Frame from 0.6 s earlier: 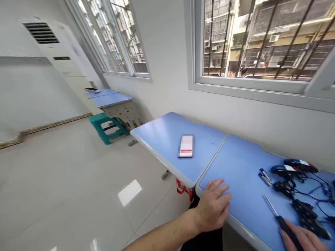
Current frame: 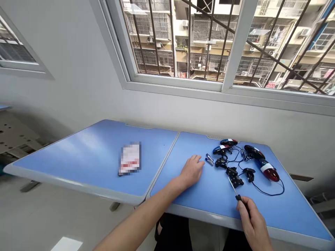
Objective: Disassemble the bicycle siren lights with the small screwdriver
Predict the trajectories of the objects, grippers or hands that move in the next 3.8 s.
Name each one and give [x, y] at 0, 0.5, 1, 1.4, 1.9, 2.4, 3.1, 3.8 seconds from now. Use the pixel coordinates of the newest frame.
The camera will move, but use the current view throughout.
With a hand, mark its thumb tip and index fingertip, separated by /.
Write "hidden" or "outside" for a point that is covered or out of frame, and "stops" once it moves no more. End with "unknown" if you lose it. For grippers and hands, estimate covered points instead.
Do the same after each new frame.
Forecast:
small black-handled screwdriver: [239, 198] [238, 203] [235, 202] [233, 201] stops
blue and silver battery: [210, 158] hidden hidden hidden hidden hidden [182, 145] [181, 142]
blue and silver battery: [209, 162] hidden hidden hidden hidden hidden [183, 147] [188, 150]
left hand: [199, 169]/[204, 167] [211, 163]/[211, 163] [200, 164]/[200, 164] [197, 160]/[199, 160] [177, 146]/[181, 144] [183, 145]/[181, 144] [180, 144]/[182, 146] [213, 156]/[216, 155]
right hand: [240, 204]/[236, 201] [238, 209]/[236, 205] [236, 206]/[234, 203] stops

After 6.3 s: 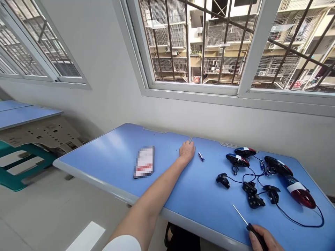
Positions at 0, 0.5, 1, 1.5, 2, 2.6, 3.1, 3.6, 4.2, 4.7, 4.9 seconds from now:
small black-handled screwdriver: hidden hidden [250, 226] [249, 226] [263, 224] [258, 164] [238, 155] [246, 148] [238, 172] [239, 182] [239, 180]
red, white and blue bicycle siren light: [238, 160] [238, 160] [238, 160] [238, 160] [238, 160] [238, 160] [233, 156] [232, 144] [219, 169] [213, 182] [217, 193]
black wired siren control switch: [223, 181] [223, 181] [223, 181] [223, 181] [222, 174] [219, 185] [226, 201] [225, 196] [207, 210] stops
black ring mounting clamp: [235, 169] [235, 169] [235, 169] [235, 169] [235, 169] [235, 169] [230, 165] [225, 172] [217, 185] [214, 185] [213, 185]
left hand: [194, 147]/[193, 146] [195, 146]/[193, 145] [206, 155]/[204, 156] [207, 154]/[207, 149] [223, 178]/[223, 174] [218, 185]/[221, 183] [225, 205]/[226, 202] [225, 201]/[225, 196] [217, 174]/[222, 158] [213, 200]/[215, 162] [215, 207]/[223, 170]

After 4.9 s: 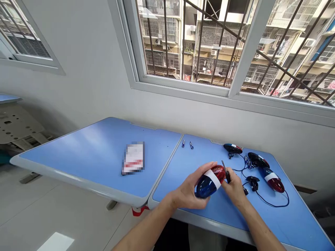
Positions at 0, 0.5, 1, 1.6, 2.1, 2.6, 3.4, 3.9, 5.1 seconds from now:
small black-handled screwdriver: [227, 173] [223, 172] [229, 165] [227, 168] [222, 185] [223, 184] [221, 186] stops
red, white and blue bicycle siren light: [210, 181] [199, 160] [197, 169] [195, 170] [195, 173] [197, 177] [197, 178] stops
black wired siren control switch: [199, 200] [199, 200] [227, 186] [226, 187] hidden hidden hidden hidden hidden
black ring mounting clamp: [206, 176] [204, 175] [189, 179] [198, 173] [204, 168] [209, 176] [207, 180] [208, 183] [209, 183]
left hand: [207, 197]/[215, 163] [198, 170]/[203, 154] [186, 154]/[194, 162] [190, 157]/[194, 161] [198, 162]/[197, 167] [204, 171]/[203, 167] [204, 176]/[205, 167] [203, 179]/[206, 171] [205, 179]/[204, 173]
right hand: [219, 176]/[220, 176] [214, 175]/[221, 178] [221, 165]/[228, 168] [222, 168]/[229, 175] [224, 188]/[219, 188] [224, 186]/[221, 184] [225, 189]/[222, 190] [226, 192]/[221, 192] [222, 187]/[219, 184]

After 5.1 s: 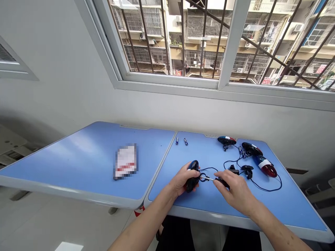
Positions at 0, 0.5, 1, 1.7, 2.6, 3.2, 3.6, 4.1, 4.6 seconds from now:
small black-handled screwdriver: [217, 181] [216, 179] [214, 177] stops
left hand: [199, 174]/[199, 168] [196, 170]/[200, 166] [192, 165]/[198, 161] [192, 164]/[197, 162] [191, 163]/[197, 163] [192, 165]/[198, 165] stops
right hand: [216, 180]/[213, 178] [217, 179]/[217, 183] [217, 173]/[211, 179] [215, 175]/[210, 176] [214, 178]/[210, 176] [213, 174]/[213, 185] [213, 176]/[212, 180] [213, 178]/[210, 177] [210, 175]/[214, 189]

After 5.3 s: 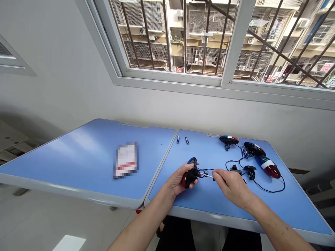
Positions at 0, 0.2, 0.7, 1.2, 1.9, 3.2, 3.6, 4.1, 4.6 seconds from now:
small black-handled screwdriver: [215, 178] [214, 177] [215, 177] [214, 177] [213, 178] [212, 171] [210, 171] [211, 173] [207, 178]
left hand: [194, 165]/[198, 163] [195, 165]/[199, 163] [194, 164]/[199, 163] [194, 164]/[198, 163] [192, 162]/[198, 162] [193, 164]/[197, 161] [196, 166]/[198, 161] [198, 165]/[199, 163] [196, 176]/[193, 166]
right hand: [214, 175]/[212, 181] [214, 175]/[216, 186] [212, 178]/[212, 179] [214, 179]/[214, 178] [213, 180]/[212, 179] [202, 171]/[203, 173] [203, 170]/[202, 171] [205, 171]/[203, 173] [204, 175]/[203, 177]

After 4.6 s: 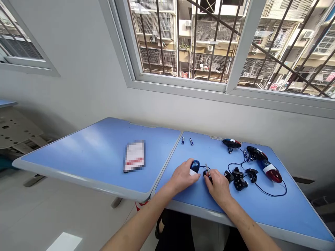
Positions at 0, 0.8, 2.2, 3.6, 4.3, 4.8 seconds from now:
small black-handled screwdriver: [210, 177] [216, 178] [223, 187] [184, 150] [215, 172] [209, 154]
black ring mounting clamp: [206, 174] [209, 172] [213, 176] [211, 186] [208, 178] [200, 157]
left hand: [200, 174]/[196, 165] [201, 175]/[203, 173] [216, 174]/[217, 179] [211, 190]/[213, 192] [208, 176]/[211, 180] [185, 170]/[186, 165]
right hand: [207, 175]/[206, 177] [210, 175]/[210, 178] [213, 179]/[210, 180] [183, 152]/[180, 152] [208, 174]/[211, 182] [201, 159]/[203, 159]

